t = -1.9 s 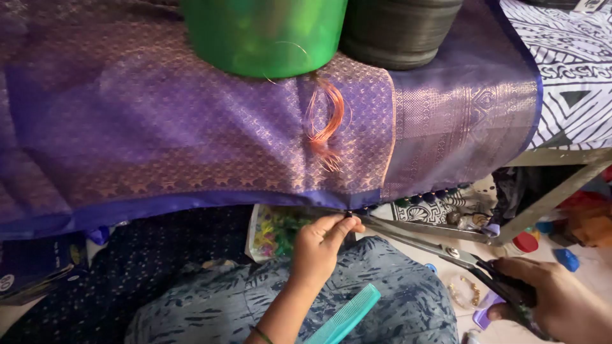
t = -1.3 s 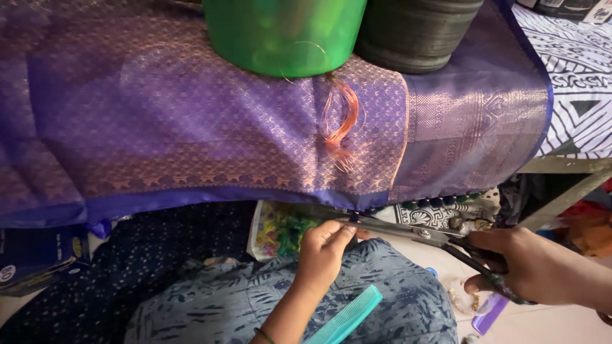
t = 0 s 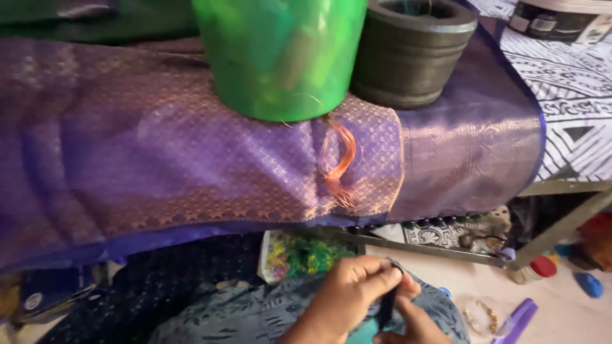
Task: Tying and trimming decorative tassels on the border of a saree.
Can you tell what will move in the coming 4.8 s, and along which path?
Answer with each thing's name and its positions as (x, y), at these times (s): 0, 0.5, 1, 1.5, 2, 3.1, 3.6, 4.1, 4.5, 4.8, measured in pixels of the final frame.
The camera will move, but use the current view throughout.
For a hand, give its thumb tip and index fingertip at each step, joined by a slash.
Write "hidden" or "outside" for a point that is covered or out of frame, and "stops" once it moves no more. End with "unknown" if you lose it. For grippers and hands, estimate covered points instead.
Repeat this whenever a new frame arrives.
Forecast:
purple and gold saree: (268, 161) (285, 167) (307, 172) (291, 168) (292, 170) (302, 168) (309, 165) (297, 160) (295, 166) (284, 165)
navy thread bundle: (388, 301) (369, 240) (386, 256) (376, 278) hidden (372, 285) (378, 274) (367, 275) hidden hidden
left hand: (395, 276)/(407, 287) (382, 246)/(372, 229) (411, 259)/(415, 254) (371, 243)/(374, 240) (378, 263)/(376, 249) (381, 253)/(372, 285) (384, 245)/(383, 269) (373, 236)/(382, 253) (398, 252)/(393, 234) (391, 253)/(379, 229)
right hand: (387, 332)/(382, 298) (424, 264)/(424, 258) outside (397, 273)/(394, 276) (400, 276)/(392, 273) (415, 298)/(418, 290) unknown

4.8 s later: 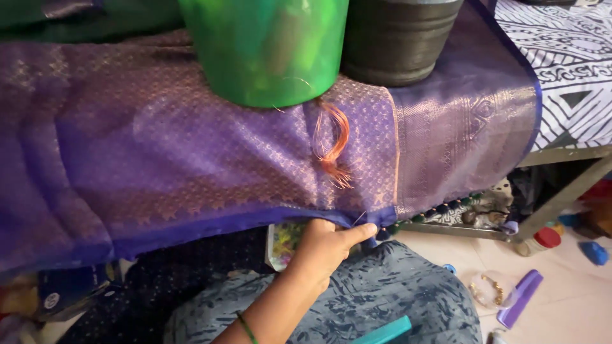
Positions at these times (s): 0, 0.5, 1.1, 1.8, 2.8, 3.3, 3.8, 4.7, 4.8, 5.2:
black-handled scissors: hidden hidden (455, 275) (457, 275) (420, 292) (392, 304) (392, 304) hidden hidden hidden
purple and gold saree: (260, 158) (261, 158) (267, 155) (266, 154) (268, 160) (278, 156) (281, 152) (295, 179) (289, 174) (275, 152)
left hand: (373, 232)/(361, 211) (374, 239)/(363, 239) (379, 241)/(369, 233) (378, 236)/(371, 239) (346, 208)/(344, 238) (356, 211)/(356, 245) (357, 205)/(359, 228) (363, 221)/(366, 208) (358, 219)/(362, 207) (340, 212)/(357, 239)
right hand: (499, 322)/(485, 308) (525, 331)/(509, 315) (498, 329)/(493, 306) (497, 328)/(497, 303) unknown

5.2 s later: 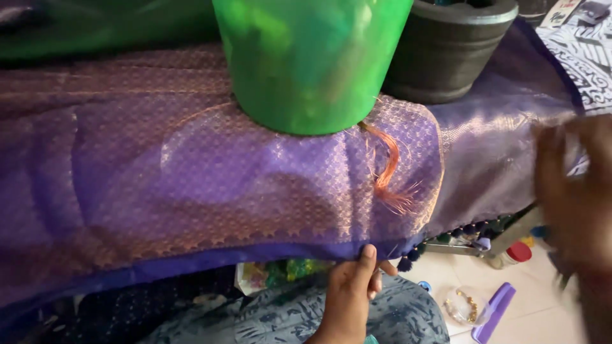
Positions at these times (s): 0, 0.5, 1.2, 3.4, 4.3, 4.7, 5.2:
black stone mortar: (447, 46) (447, 46) (447, 46) (305, 98) (145, 56) stops
purple and gold saree: (296, 186) (291, 189) (294, 193) (182, 162) (283, 160) (285, 170) (306, 181)
navy thread bundle: hidden (390, 277) (385, 278) (291, 271) hidden hidden (394, 275)
long metal needle: hidden hidden hidden hidden hidden (365, 236) (397, 234)
left hand: (372, 250)/(391, 278) (383, 259)/(387, 285) (380, 264)/(389, 274) (55, 116)/(25, 93) (261, 284)/(260, 269) (362, 219)/(365, 216) (395, 246)/(399, 239)
right hand: (536, 156)/(537, 140) (435, 258)/(445, 255) (410, 279)/(407, 273) (331, 9)/(345, 3) (418, 338)/(408, 326) (431, 287)/(422, 274) (406, 269)/(406, 259)

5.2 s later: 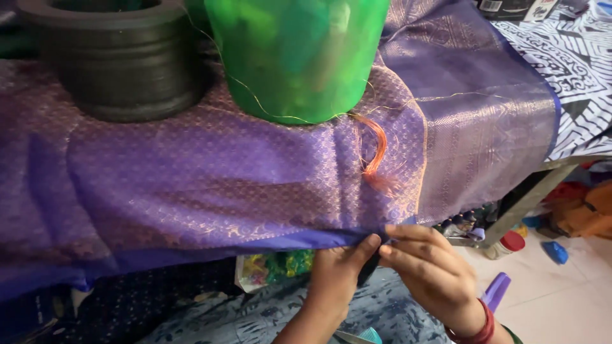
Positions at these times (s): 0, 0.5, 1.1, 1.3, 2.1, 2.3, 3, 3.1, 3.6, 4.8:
teal comb: (368, 336) (368, 336) (368, 336) (368, 336) (368, 336) (368, 336) (368, 336) outside outside (432, 326)
purple and gold saree: (282, 177) (275, 177) (278, 177) (273, 177) (282, 169) (284, 171) (279, 162) (278, 161) (279, 171) (272, 177)
navy thread bundle: (369, 266) (379, 255) (391, 233) (426, 203) (371, 268) (365, 249) (363, 256) (361, 254) (365, 263) (348, 274)
long metal needle: (376, 227) (412, 224) (443, 193) (535, 138) hidden hidden hidden hidden hidden hidden
left hand: (374, 238)/(378, 232) (372, 238)/(381, 234) (377, 228)/(385, 225) (372, 228)/(378, 229) (373, 247)/(379, 245) (362, 244)/(372, 245) (370, 225)/(369, 219) (368, 224)/(368, 219) (369, 228)/(376, 235) (368, 235)/(372, 245)
right hand: (383, 260)/(380, 250) (415, 217)/(416, 218) (439, 190)/(445, 190) (529, 133)/(529, 143) unknown

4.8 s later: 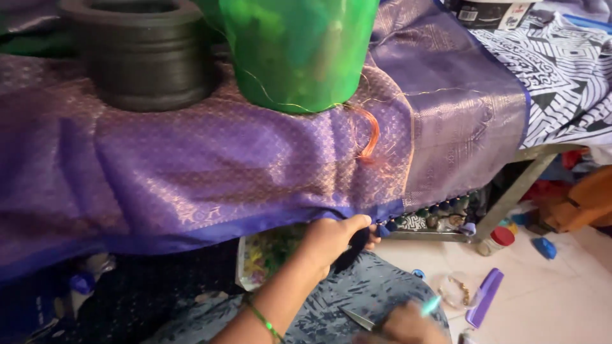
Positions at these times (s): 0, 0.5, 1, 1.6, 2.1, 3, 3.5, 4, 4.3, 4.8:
navy thread bundle: (352, 248) (366, 238) (368, 245) (371, 235) (368, 260) (383, 237) (379, 233) (376, 232) (380, 247) hidden
thin copper thread strand: hidden hidden hidden (389, 148) (385, 253) (385, 253) (381, 250) (391, 255) (393, 228) hidden
left hand: (368, 218)/(373, 228) (364, 247)/(365, 248) (371, 221)/(375, 225) (372, 225)/(375, 226) (378, 225)/(383, 230) (377, 220)/(385, 226) (373, 218)/(379, 222) (371, 217)/(377, 222) (381, 231)/(383, 234) (363, 231)/(366, 235)
right hand: (394, 328)/(378, 311) (373, 211)/(358, 223) (376, 240)/(368, 237) (402, 126)/(397, 136) (401, 260)/(400, 259) (395, 257)/(394, 252) (433, 258)/(429, 235) (426, 274)/(420, 254) (412, 227)/(405, 220) (360, 231)/(342, 224)

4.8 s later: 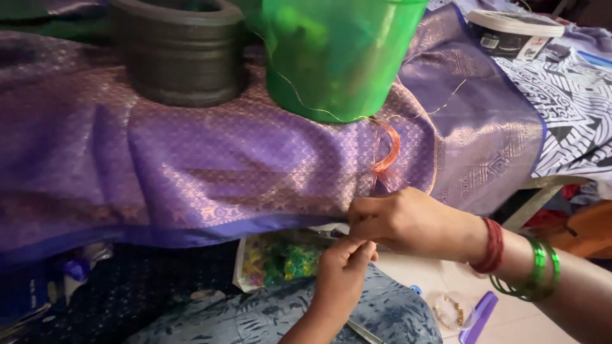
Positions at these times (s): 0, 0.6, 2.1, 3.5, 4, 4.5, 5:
navy thread bundle: hidden hidden (351, 251) (370, 242) (362, 246) hidden hidden
thin copper thread strand: hidden hidden hidden (373, 233) (387, 240) (378, 235) (390, 247)
left hand: (374, 247)/(376, 251) (374, 248)/(374, 246) (367, 244)/(362, 243) (367, 235)/(363, 232) (387, 244)/(383, 240) (382, 243)/(380, 244) (391, 251)/(386, 250)
right hand: (375, 248)/(358, 239) (385, 240)/(379, 228) (375, 244)/(361, 234) (383, 238)/(382, 238) (398, 248)/(396, 241) (393, 246)/(386, 232) (400, 255)/(397, 243)

